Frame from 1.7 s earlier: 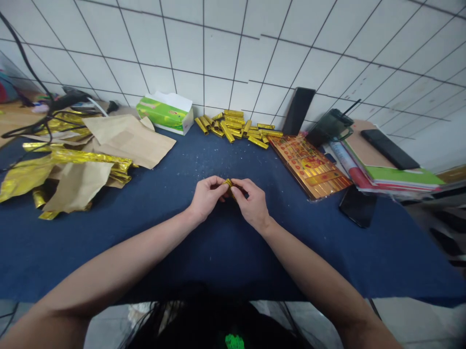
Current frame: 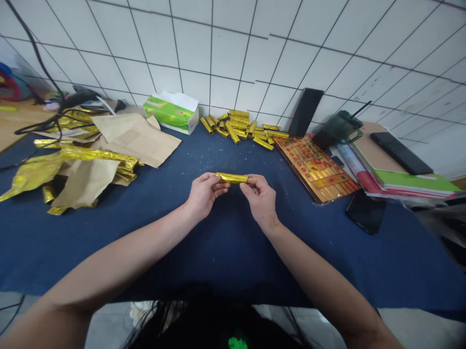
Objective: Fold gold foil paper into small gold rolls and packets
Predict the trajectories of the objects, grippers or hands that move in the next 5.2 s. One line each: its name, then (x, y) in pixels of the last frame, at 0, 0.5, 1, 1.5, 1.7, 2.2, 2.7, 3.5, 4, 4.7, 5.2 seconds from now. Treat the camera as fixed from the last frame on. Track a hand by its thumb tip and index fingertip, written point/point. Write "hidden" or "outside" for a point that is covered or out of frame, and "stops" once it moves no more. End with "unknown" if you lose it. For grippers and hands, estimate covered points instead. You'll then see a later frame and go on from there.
small folded gold foil paper: (232, 177) (236, 185) (241, 184) (244, 182) (242, 179) (243, 179) (241, 180) (235, 181) (236, 185) stops
left hand: (221, 177)/(218, 178) (228, 184)/(231, 181) (233, 190)/(239, 179) (237, 190)/(239, 182) (237, 188)/(238, 180) (238, 189)/(237, 183) (234, 188)/(235, 184) (228, 191)/(235, 187) (229, 193)/(238, 187) (228, 193)/(234, 193) (226, 193)/(230, 195)
right hand: (243, 185)/(244, 185) (247, 180)/(247, 183) (253, 176)/(255, 180) (254, 176)/(257, 175) (243, 185)/(249, 170) (237, 189)/(241, 178) (238, 189)/(242, 178) (240, 189)/(240, 182) (238, 190)/(235, 186) (235, 193)/(234, 191) (236, 191)/(234, 190)

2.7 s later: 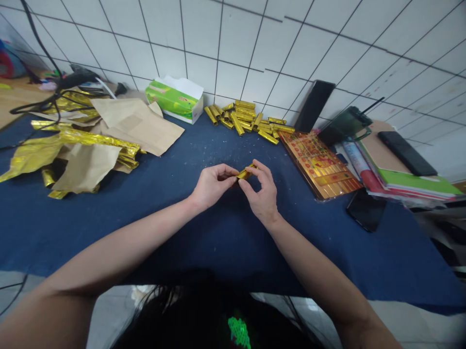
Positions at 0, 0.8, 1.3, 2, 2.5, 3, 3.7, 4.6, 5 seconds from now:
small folded gold foil paper: (245, 173) (239, 173) (240, 177) (242, 178) (238, 178) (239, 179) (239, 178) (239, 184) (239, 183)
left hand: (238, 180)/(239, 176) (232, 183)/(239, 179) (233, 185)/(242, 179) (231, 184)/(237, 185) (229, 185)/(233, 187) (232, 184)/(232, 188) (233, 184)/(238, 174) (239, 177)/(245, 184) (242, 182)/(243, 183)
right hand: (242, 181)/(246, 170) (244, 181)/(244, 174) (242, 182)/(239, 178) (238, 185)/(237, 183) (240, 184)/(238, 182) (240, 182)/(236, 179) (238, 183)/(238, 186) (234, 195)/(231, 191) (234, 196)/(231, 192)

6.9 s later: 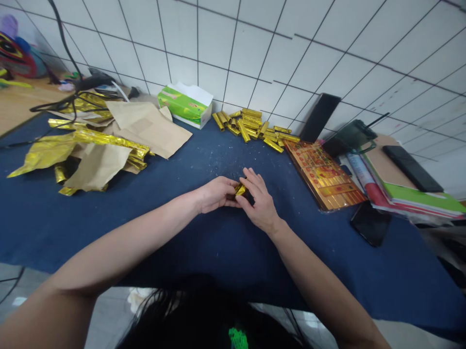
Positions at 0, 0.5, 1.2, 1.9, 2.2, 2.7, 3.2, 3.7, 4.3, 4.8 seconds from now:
small folded gold foil paper: (240, 191) (243, 185) (244, 178) (248, 180) stops
left hand: (238, 196)/(249, 193) (247, 197)/(253, 189) (239, 191)/(252, 180) (238, 183)/(246, 173) (238, 186)/(248, 174) (238, 190)/(251, 178) (247, 192)/(251, 177) (241, 185)/(246, 175) (239, 184)/(248, 178) (243, 189)/(251, 182)
right hand: (239, 197)/(238, 179) (243, 193)/(239, 179) (248, 190)/(252, 172) (259, 179)/(260, 184) (260, 178)/(261, 180) (261, 178)/(263, 180) (262, 177)/(263, 180) (260, 179)/(261, 182) (257, 181)/(259, 183) (258, 181)/(262, 179)

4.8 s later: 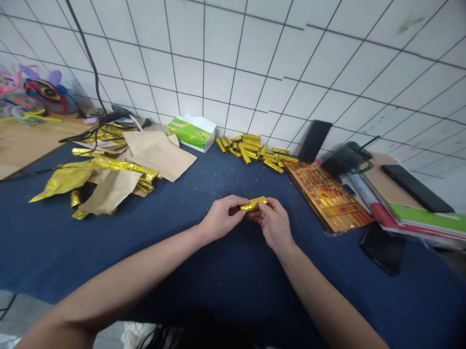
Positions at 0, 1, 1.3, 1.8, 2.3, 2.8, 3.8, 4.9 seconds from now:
small folded gold foil paper: (253, 204) (245, 202) (247, 205) (247, 205) (251, 203) (243, 206) (248, 235) (247, 200)
left hand: (245, 212)/(252, 204) (244, 200)/(241, 196) (243, 199)/(240, 197) (245, 202)/(241, 200) (241, 198)/(238, 200) (239, 201)/(235, 201) (242, 219)/(241, 218) (234, 201)/(232, 198)
right hand: (259, 203)/(263, 200) (256, 206)/(254, 202) (254, 209)/(252, 203) (252, 209)/(252, 200) (254, 209)/(254, 198) (249, 215)/(244, 204) (245, 214)/(246, 217) (255, 205)/(257, 205)

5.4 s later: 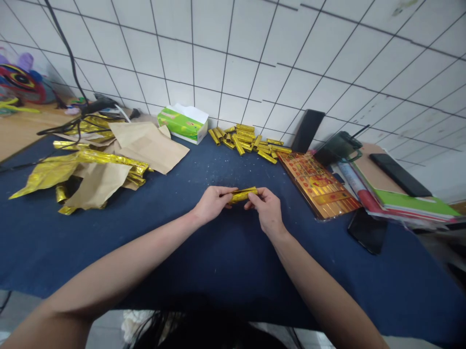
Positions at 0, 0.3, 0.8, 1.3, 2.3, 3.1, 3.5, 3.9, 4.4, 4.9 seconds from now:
left hand: (233, 196)/(240, 189) (229, 202)/(245, 195) (230, 205)/(247, 197) (235, 202)/(242, 194) (234, 204)/(243, 201) (236, 204)/(244, 197) (239, 208)/(248, 200) (245, 198)/(247, 203) (242, 203)/(241, 202) (235, 204)/(240, 199)
right hand: (249, 193)/(251, 194) (251, 192)/(253, 193) (254, 191)/(257, 193) (252, 190)/(254, 194) (245, 203)/(240, 206) (245, 204)/(239, 204) (247, 206)/(244, 206) (243, 212)/(238, 214) (239, 215)/(234, 218) (238, 214)/(233, 205)

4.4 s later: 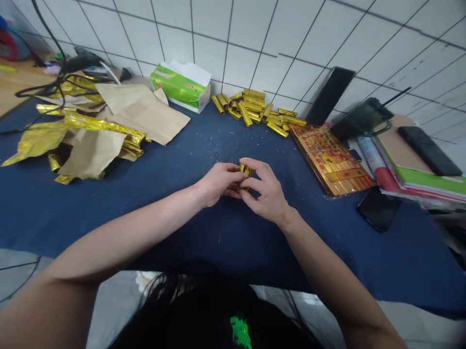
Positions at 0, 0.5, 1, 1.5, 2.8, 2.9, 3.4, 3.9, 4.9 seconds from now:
small folded gold foil paper: (245, 174) (241, 171) (246, 171) (251, 175) (255, 169) stops
left hand: (248, 177)/(247, 176) (240, 178)/(246, 173) (247, 182)/(253, 174) (244, 192)/(260, 187) (244, 174)/(253, 167) stops
right hand: (245, 189)/(240, 192) (244, 188)/(239, 179) (247, 175)/(254, 152) (249, 173)/(257, 157) (261, 168)/(266, 166) (261, 167)/(264, 166) (263, 167)/(266, 163) (262, 169)/(267, 167) (262, 167)/(259, 169)

